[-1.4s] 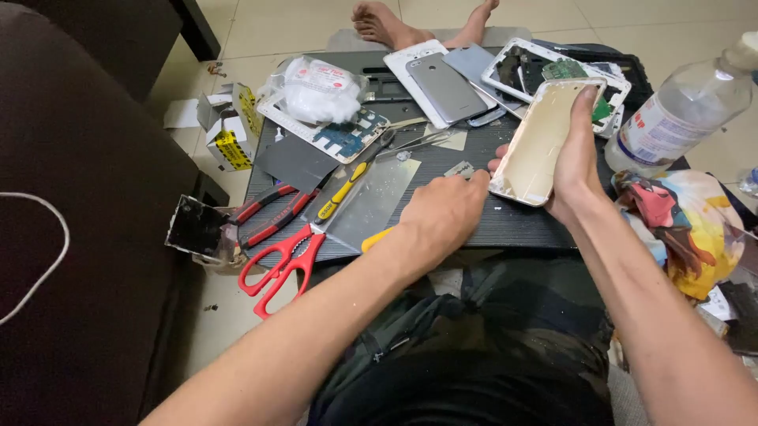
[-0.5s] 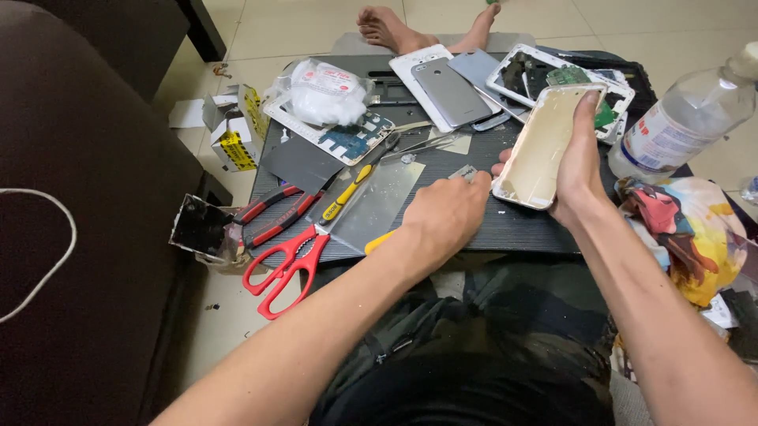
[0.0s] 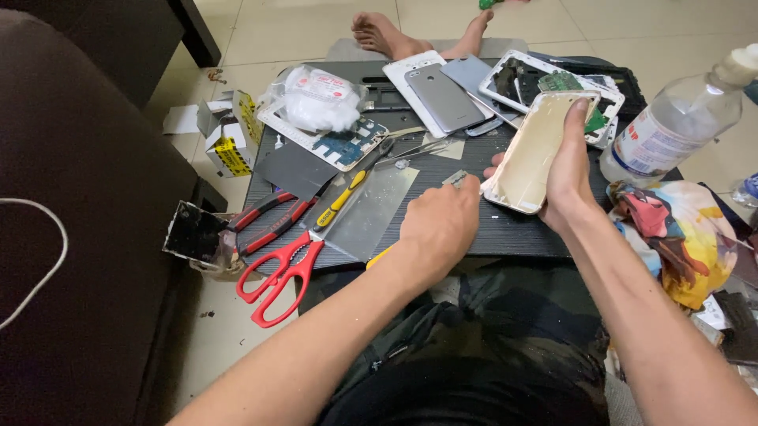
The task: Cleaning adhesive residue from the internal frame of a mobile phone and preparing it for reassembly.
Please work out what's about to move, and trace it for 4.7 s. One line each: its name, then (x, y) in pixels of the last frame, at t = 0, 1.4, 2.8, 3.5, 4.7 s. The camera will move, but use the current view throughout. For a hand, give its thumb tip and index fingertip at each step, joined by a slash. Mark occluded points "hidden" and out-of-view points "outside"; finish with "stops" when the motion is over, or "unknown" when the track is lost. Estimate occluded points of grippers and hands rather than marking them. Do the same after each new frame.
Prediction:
left hand: (461, 203)/(465, 195) (464, 190)/(464, 187) (472, 194)/(455, 205) (470, 197)/(458, 203) (466, 194)/(452, 205)

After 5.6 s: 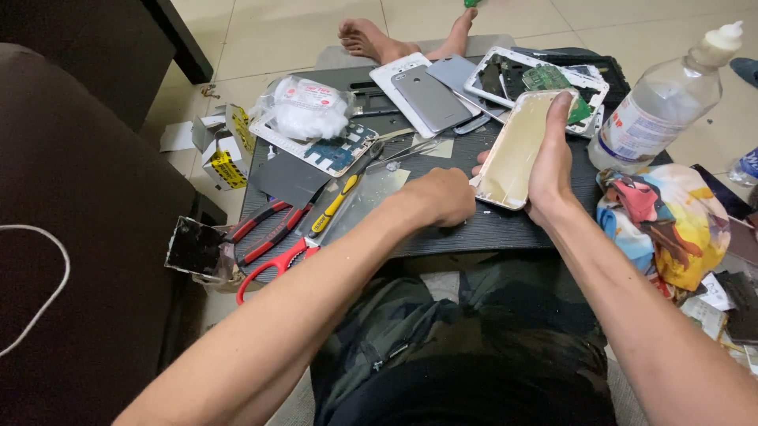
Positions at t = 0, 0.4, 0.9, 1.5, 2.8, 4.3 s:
gold phone back housing: (523, 149) (525, 145) (522, 149) (505, 144) (500, 144) (492, 145)
yellow-handled knife: hidden hidden (383, 216) (380, 204) (382, 208) (355, 232)
left hand: (459, 194)/(449, 206) (452, 195)/(448, 198) (448, 191)/(438, 207) (444, 186)/(435, 204) (451, 201)/(438, 211) (447, 199)/(441, 212)
right hand: (573, 92)/(518, 116) (573, 91)/(515, 114) (573, 91)/(510, 115) (540, 91)/(477, 122) (531, 98)/(466, 124) (521, 98)/(466, 128)

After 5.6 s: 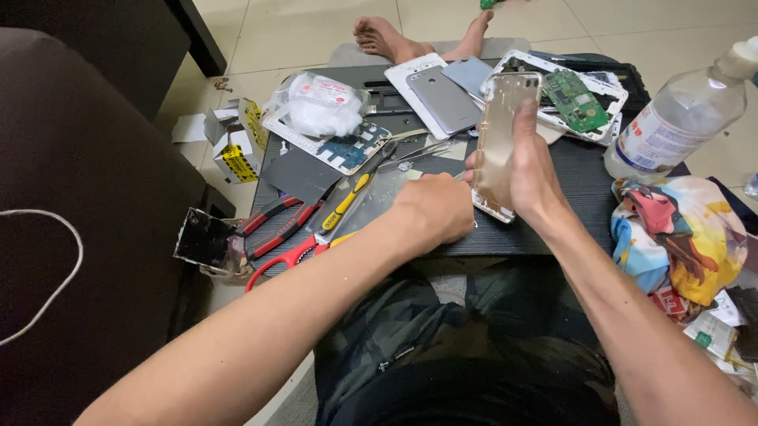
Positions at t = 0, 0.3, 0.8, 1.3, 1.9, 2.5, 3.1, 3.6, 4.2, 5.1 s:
gold phone back housing: (505, 147) (501, 147) (509, 152) (525, 165) (531, 166) (531, 168) (522, 171) (517, 183) (507, 181) (507, 181)
yellow-handled knife: (353, 237) (400, 224) (397, 226) (367, 221) (353, 219) (369, 209) stops
dark gray sandpaper sheet: (301, 174) (301, 174) (301, 174) (301, 174) (301, 174) (301, 174) (301, 174) (298, 170) (362, 160) (483, 169)
left hand: (455, 207)/(447, 216) (460, 204)/(455, 214) (459, 213)/(448, 222) (437, 174)/(433, 170) (437, 194)/(431, 179) (447, 216)/(448, 206) (435, 224)/(425, 214) (336, 198)/(315, 182) (354, 147)/(351, 145) (390, 205)/(382, 190)
right hand: (537, 101)/(477, 130) (534, 99)/(476, 130) (551, 99)/(486, 127) (576, 119)/(499, 137) (579, 129)/(513, 134) (598, 139)/(519, 135) (558, 147)/(549, 151) (550, 157)/(572, 143) (535, 164)/(531, 186) (496, 182)/(491, 182)

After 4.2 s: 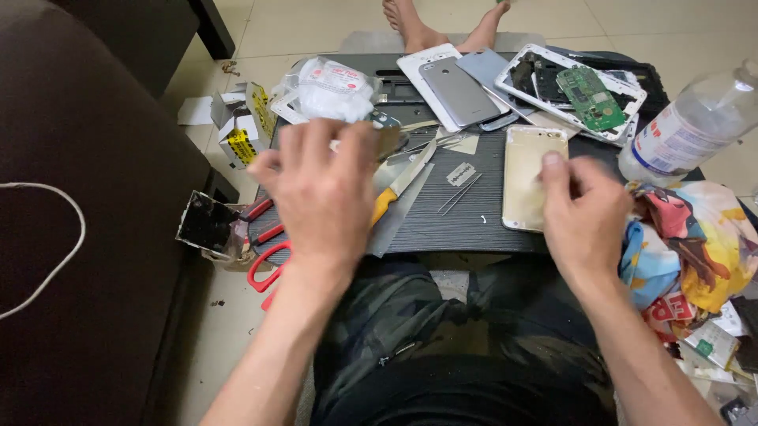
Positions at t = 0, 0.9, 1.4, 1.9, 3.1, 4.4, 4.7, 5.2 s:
red-handled scissors: (272, 267) (272, 267) (324, 232) (318, 231) (240, 200) (499, 179) (506, 197) (498, 196)
dark gray sandpaper sheet: (377, 144) (498, 162) (487, 163) (473, 162) (383, 174) (570, 127) (566, 126) (555, 133)
left hand: (369, 130)/(366, 128) (400, 194)/(391, 178) (313, 206)/(312, 184) (313, 238)/(309, 224) (241, 263)/(232, 224) (533, 216)/(481, 217) (536, 238)/(486, 236) (518, 244)/(484, 231)
right hand: (553, 159)/(546, 183) (510, 176)/(504, 175) (502, 173)/(496, 180) (488, 173)/(485, 177) (399, 184)/(385, 193) (555, 129)/(544, 143) (549, 126)/(543, 143) (532, 140)/(528, 152)

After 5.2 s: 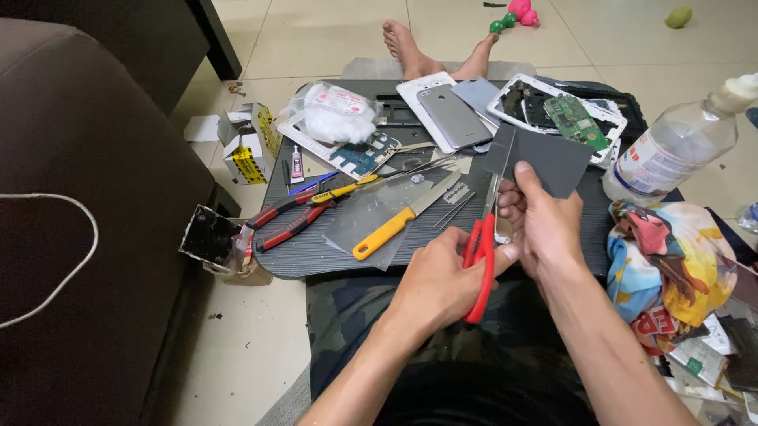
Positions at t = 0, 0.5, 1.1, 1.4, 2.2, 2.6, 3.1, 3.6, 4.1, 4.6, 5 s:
red-handled scissors: (488, 215) (481, 207) (477, 215) (471, 215) (427, 205) (461, 225) (467, 229) (426, 193) (401, 183) (402, 174) (400, 167)
dark gray sandpaper sheet: (541, 159) (534, 165) (534, 171) (583, 122) (569, 158) stops
small dark sandpaper piece: hidden (483, 159) (460, 197) (460, 197) (467, 180) (491, 165) (481, 185) (452, 193) (465, 195) (460, 129) (460, 129)
left hand: (507, 261)/(477, 249) (499, 255)/(474, 250) (493, 254)/(474, 251) (492, 247)/(470, 254) (450, 237)/(430, 235) (475, 265)/(449, 266) (482, 270)/(457, 263) (448, 228)/(412, 223) (400, 226)/(372, 200) (398, 210)/(376, 188) (408, 195)/(393, 180)
right hand: (520, 165)/(518, 176) (514, 168)/(510, 182) (517, 170)/(515, 186) (569, 121)/(569, 127) (465, 193)/(482, 176) (505, 167)/(499, 153) (493, 180)/(504, 173) (508, 173)/(488, 178) (456, 194)/(455, 194) (487, 135)/(489, 138) (474, 227)/(477, 192)

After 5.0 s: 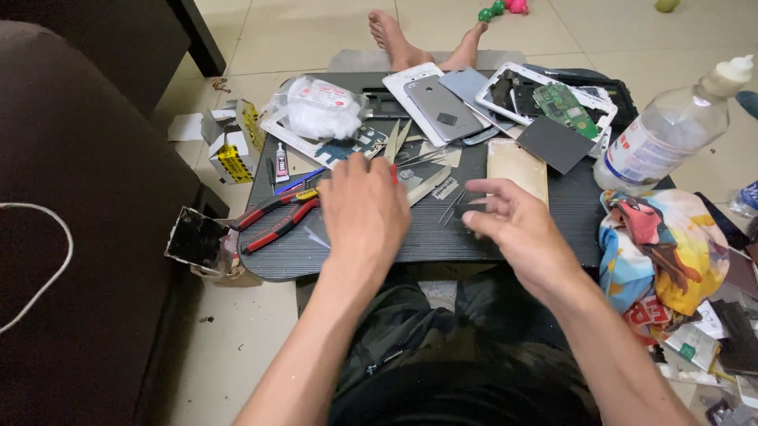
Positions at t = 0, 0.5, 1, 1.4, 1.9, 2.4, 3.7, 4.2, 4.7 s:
gold phone back housing: (518, 178) (518, 195) (529, 166) (534, 162) (533, 163) (534, 163) (538, 158) (534, 171) (514, 167)
small dark sandpaper piece: hidden (465, 210) (476, 212) (492, 216) hidden hidden hidden hidden hidden
left hand: (398, 191)/(382, 176) (456, 218)/(452, 213) (469, 222)/(479, 208) (485, 224)/(487, 222) (471, 209)/(480, 213) (478, 211)/(476, 215) (484, 203)/(477, 210) (484, 191)/(488, 192) (491, 220)/(498, 217)
right hand: (466, 222)/(468, 186) (524, 193)/(551, 188) (530, 174)/(527, 177) (526, 179)/(526, 183) (524, 179)/(526, 179) (525, 182)/(527, 181) (524, 176)/(529, 175) (532, 183)/(534, 186) (514, 186)/(531, 163)

